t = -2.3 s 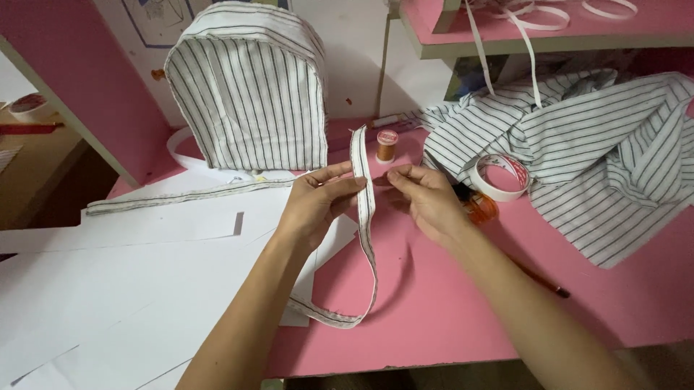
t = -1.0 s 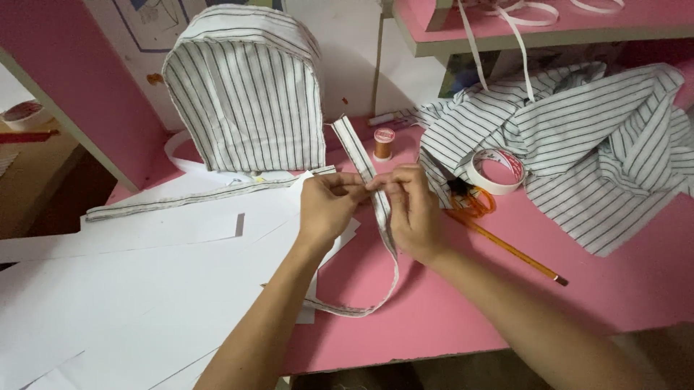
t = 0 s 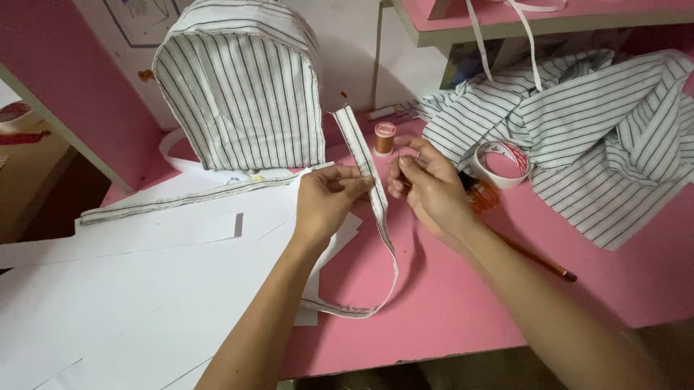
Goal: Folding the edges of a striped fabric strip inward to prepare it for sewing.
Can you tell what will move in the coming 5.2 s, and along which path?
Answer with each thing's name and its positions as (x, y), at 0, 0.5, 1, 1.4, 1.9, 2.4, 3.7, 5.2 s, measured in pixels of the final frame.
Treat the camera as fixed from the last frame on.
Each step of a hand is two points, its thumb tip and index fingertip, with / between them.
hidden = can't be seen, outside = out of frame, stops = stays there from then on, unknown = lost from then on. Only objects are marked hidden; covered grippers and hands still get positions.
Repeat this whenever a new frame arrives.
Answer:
narrow striped fabric strip: (390, 249) (382, 243) (388, 242) (390, 240) (392, 239) (395, 242) (386, 252) (367, 246)
left hand: (372, 182)/(368, 174) (359, 171)/(352, 166) (369, 174)/(366, 171) (367, 175)/(365, 173) (376, 176)/(373, 173) (377, 181)/(387, 178) (392, 177)/(397, 182) (374, 178)/(359, 154)
right hand: (402, 159)/(396, 141) (385, 180)/(379, 182) (382, 183)/(374, 185) (382, 183)/(373, 185) (383, 182)/(375, 185) (387, 180)/(380, 184) (393, 170)/(392, 169) (397, 161)/(392, 158)

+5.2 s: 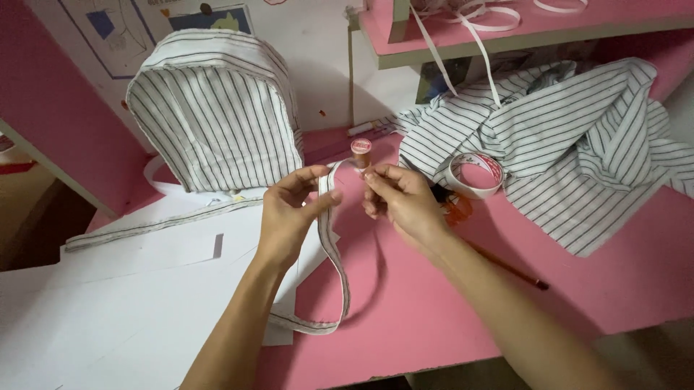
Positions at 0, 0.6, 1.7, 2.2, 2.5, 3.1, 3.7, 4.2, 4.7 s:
narrow striped fabric strip: (337, 263) (333, 261) (320, 240) (312, 273) (321, 273) (316, 248) (268, 260) (249, 269) (249, 269)
left hand: (341, 196)/(327, 174) (329, 181)/(327, 174) (346, 214)/(343, 189) (351, 225)/(359, 213) (365, 249)/(370, 244) (272, 279)/(277, 278) (145, 291)/(133, 289) (287, 212)/(284, 198) (348, 237)/(361, 217)
right hand: (367, 179)/(361, 176) (357, 184)/(353, 174) (397, 158)/(392, 164) (403, 157)/(386, 143) (378, 182)/(361, 168) (403, 158)/(392, 144) (380, 168)/(388, 158) (378, 267)/(367, 253) (372, 263)/(374, 248)

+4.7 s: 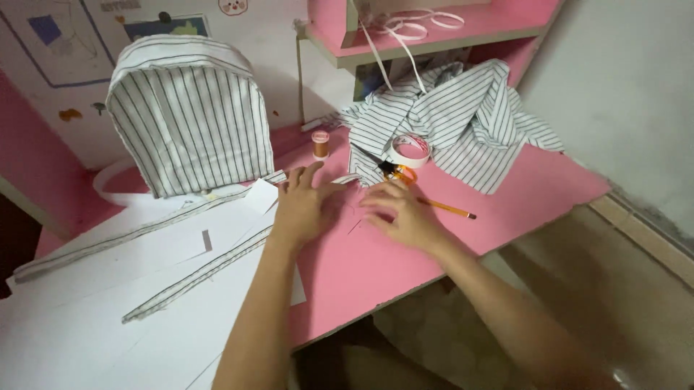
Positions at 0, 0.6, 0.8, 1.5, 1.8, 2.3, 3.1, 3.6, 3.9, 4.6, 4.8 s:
sewing needle with thread: (355, 226) hidden hidden hidden hidden (349, 176) (341, 182) stops
left hand: (334, 207)/(341, 189) (336, 180)/(336, 180) (334, 176)/(338, 167) (339, 179)/(338, 172) (336, 179)/(334, 170) (341, 186)/(329, 177) (341, 172)/(342, 167) (322, 169)/(330, 167) (327, 177)/(321, 166) (330, 180)/(332, 183) (329, 180)/(332, 183)
right hand: (364, 218)/(363, 206) (370, 189)/(367, 187) (357, 174)/(349, 170) (347, 181)/(341, 180) (346, 176)/(343, 175) (352, 168)/(351, 170) (346, 178)/(346, 176) (342, 186)/(337, 186) (342, 180)/(338, 180) (339, 187)/(337, 184) (340, 188)/(338, 184)

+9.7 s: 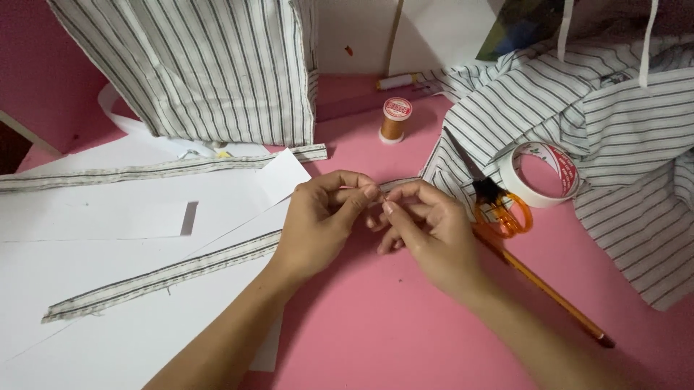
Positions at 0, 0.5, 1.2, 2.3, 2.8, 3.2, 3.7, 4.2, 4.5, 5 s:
left hand: (377, 190)/(383, 194) (379, 190)/(385, 193) (365, 199)/(368, 191) (363, 182)/(371, 182) (379, 186)/(385, 189) (379, 187)/(385, 193) (381, 187)/(387, 192) (378, 187)/(384, 191) (379, 187)/(384, 185) (393, 198)/(392, 192)
right hand: (385, 207)/(382, 205) (390, 206)/(388, 204) (398, 198)/(392, 198) stops

